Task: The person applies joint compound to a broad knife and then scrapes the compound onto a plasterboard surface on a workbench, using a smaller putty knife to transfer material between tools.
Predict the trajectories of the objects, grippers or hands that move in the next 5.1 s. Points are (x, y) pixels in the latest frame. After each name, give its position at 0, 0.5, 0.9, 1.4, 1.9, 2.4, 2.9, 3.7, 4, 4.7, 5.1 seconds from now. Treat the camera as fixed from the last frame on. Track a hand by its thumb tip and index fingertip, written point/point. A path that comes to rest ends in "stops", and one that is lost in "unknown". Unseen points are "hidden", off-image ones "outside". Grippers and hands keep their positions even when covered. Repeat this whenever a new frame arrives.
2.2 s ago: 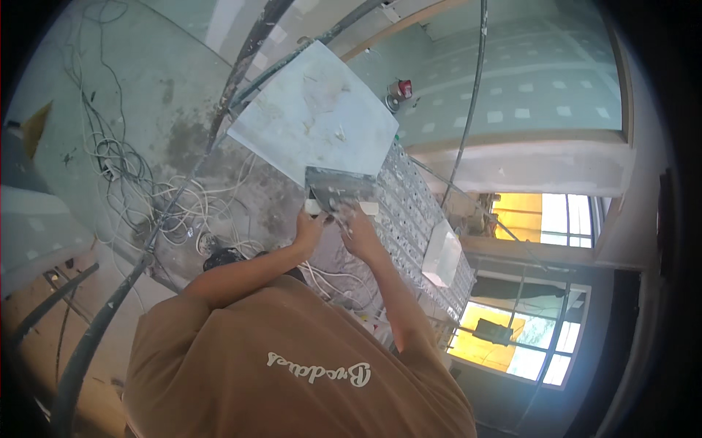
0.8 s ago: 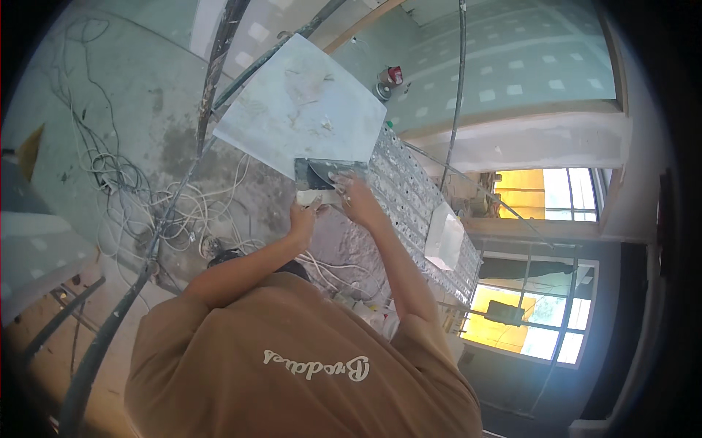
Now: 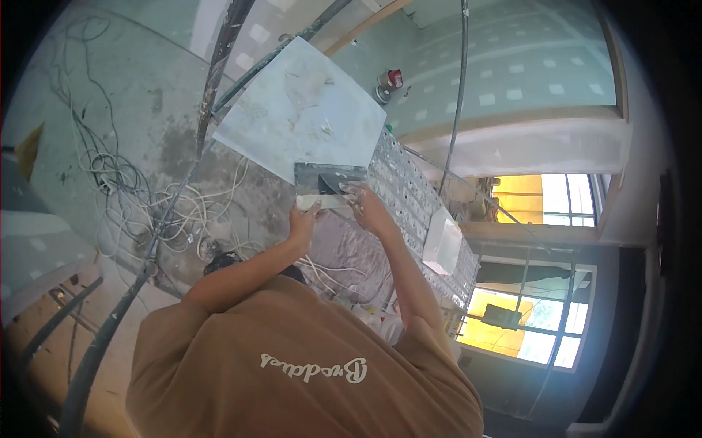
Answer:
small triangular putty knife: (343, 186) (353, 188) (366, 196) (367, 191) (366, 182) (351, 176) (353, 196) (365, 188) stops
right hand: (351, 201)/(343, 186) (360, 200)/(353, 186) (374, 209)/(367, 199) (370, 208)/(364, 196) (382, 199)/(369, 187) (368, 190)/(349, 179) (362, 212)/(351, 198) (372, 200)/(367, 189) stops

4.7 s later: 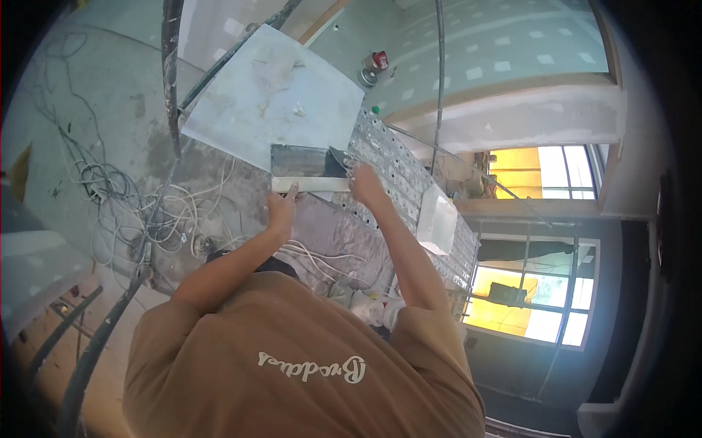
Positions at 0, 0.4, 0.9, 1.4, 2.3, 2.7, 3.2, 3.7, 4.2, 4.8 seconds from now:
small triangular putty knife: (347, 163) (346, 167) (344, 163) (339, 165) (327, 162) (322, 168) (315, 161) (323, 161) (349, 170) (359, 161)
left hand: (295, 182)/(296, 181) (295, 184)/(296, 183) (297, 185)/(298, 186) (296, 183)/(297, 184) (297, 184)/(298, 183) (298, 185)/(297, 187) (298, 188)/(300, 189) (297, 182)/(299, 182) (294, 182)/(296, 182) (284, 179)/(282, 177)
right hand: (351, 178)/(351, 170) (352, 182)/(352, 174) (349, 181)/(348, 170) (347, 178)/(342, 166) (335, 179)/(329, 166) (331, 176)/(325, 164) (325, 179)/(318, 164) (330, 180)/(325, 162) (356, 184)/(352, 170) (363, 186)/(362, 163)

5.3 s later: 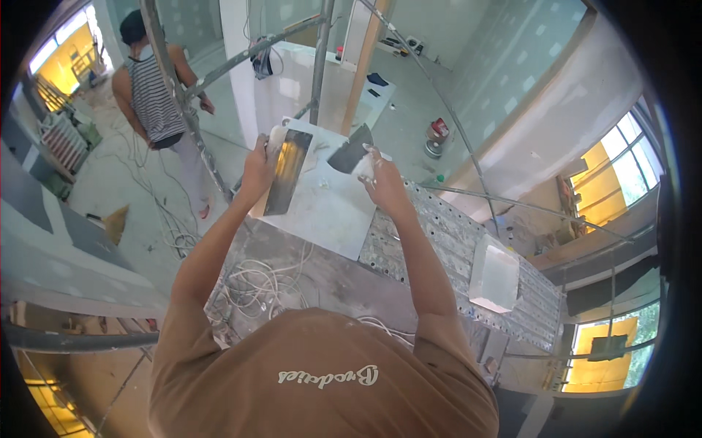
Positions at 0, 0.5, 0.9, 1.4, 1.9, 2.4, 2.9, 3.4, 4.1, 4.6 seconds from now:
wide skimming blade with cream handle: (281, 172) (329, 148) (335, 145) (306, 141) (304, 125) (325, 194) (307, 225) (308, 250) (312, 252) (317, 246)
small triangular putty knife: (356, 155) (337, 162) (346, 169) (339, 133) (331, 171) (372, 223) (364, 218) (367, 235) (362, 236) (369, 227)
left hand: (275, 147)/(268, 135) (325, 144)/(323, 131) (329, 146)/(327, 135) (300, 111)/(296, 108) (298, 105)/(294, 98) (318, 232)/(327, 229) (297, 230)/(296, 223) (320, 257)/(312, 253) (323, 259)/(318, 257) (322, 253)/(313, 249)
right hand: (367, 178)/(368, 144) (339, 176)/(345, 152) (353, 189)/(354, 173) (354, 167)/(341, 145) (343, 200)/(332, 179) (376, 231)/(358, 236) (349, 245)/(353, 241) (391, 251)/(370, 236) (379, 254)/(363, 241) (380, 242)/(374, 228)

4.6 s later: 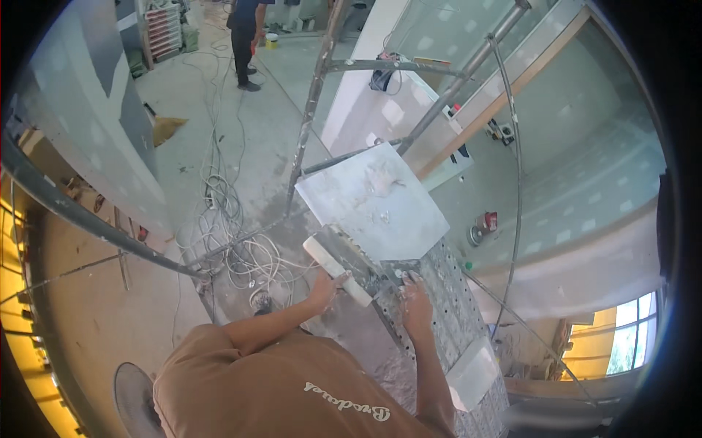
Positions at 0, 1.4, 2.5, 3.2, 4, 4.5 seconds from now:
wide skimming blade with cream handle: (344, 264) (326, 227) (336, 242) (340, 245) (345, 282) (352, 256)
small triangular putty knife: (403, 275) (378, 258) (372, 247) (368, 240) (402, 284) (411, 284)
left hand: (347, 272)/(339, 264) (327, 229)/(306, 222) (336, 245)/(325, 237) (339, 247)/(328, 236) (346, 285)/(342, 276) (351, 255)/(345, 247)
right hand: (404, 293)/(406, 278) (383, 276)/(377, 262) (381, 267)/(373, 253) (372, 252)/(367, 244) (405, 299)/(405, 287) (413, 304)/(413, 291)

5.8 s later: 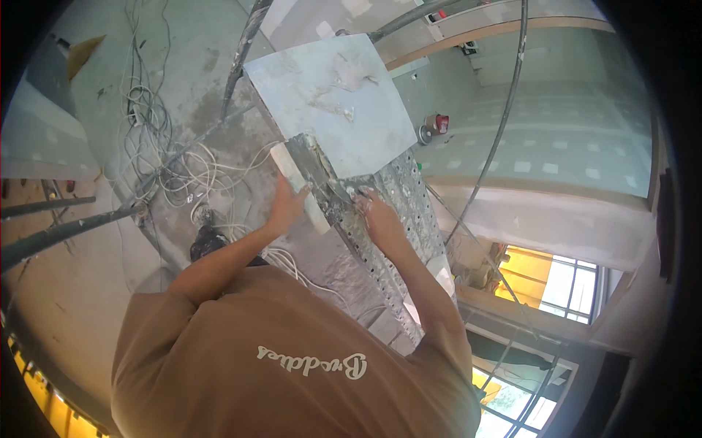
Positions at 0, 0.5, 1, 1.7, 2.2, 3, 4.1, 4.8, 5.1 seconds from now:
small triangular putty knife: (355, 191) (344, 168) (337, 155) (327, 145) (350, 181) (323, 149) (338, 209) (331, 194) (328, 200)
left hand: (308, 183)/(292, 166) (308, 184)/(291, 167) (316, 186)/(292, 166) (316, 183)/(290, 168) (314, 192)/(297, 167) (309, 193)/(301, 173) (291, 179)/(281, 169) (297, 190)/(294, 176) (297, 188)/(296, 176)
right hand: (366, 208)/(357, 194) (355, 185)/(347, 173) (345, 172)/(340, 162) (334, 160)/(331, 151) (352, 205)/(346, 191) (335, 175)/(325, 154) (330, 230)/(334, 223) (329, 206)/(333, 198) (326, 215)/(332, 210)

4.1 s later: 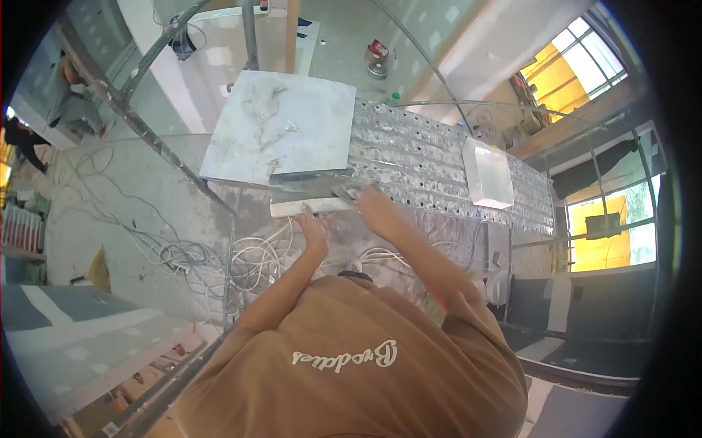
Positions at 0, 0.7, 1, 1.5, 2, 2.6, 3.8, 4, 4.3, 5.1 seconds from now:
wide skimming blade with cream handle: (311, 193) (310, 194) (310, 193) (312, 191) (303, 191) (279, 184) (294, 185) (272, 163) (319, 100) (318, 108)
small triangular putty knife: (350, 191) (334, 186) (338, 192) (347, 181) (362, 170) (338, 170) (279, 141) (319, 116) (315, 120) (324, 123)
left hand: (303, 204)/(294, 204) (315, 206)/(306, 199) (314, 206)/(307, 198) (316, 204)/(310, 196) (303, 204)/(299, 197) (273, 193)/(271, 192) (292, 189)/(284, 182) (266, 171)/(255, 161) (303, 117)/(302, 99) (306, 132)/(297, 117)
right hand: (360, 210)/(358, 202) (342, 195)/(339, 188) (346, 202)/(347, 195) (354, 198)/(355, 195) (377, 187)/(369, 173) (357, 177)/(345, 178) (287, 161)/(278, 150) (326, 141)/(319, 127) (327, 133)/(327, 111) (317, 136)/(331, 118)

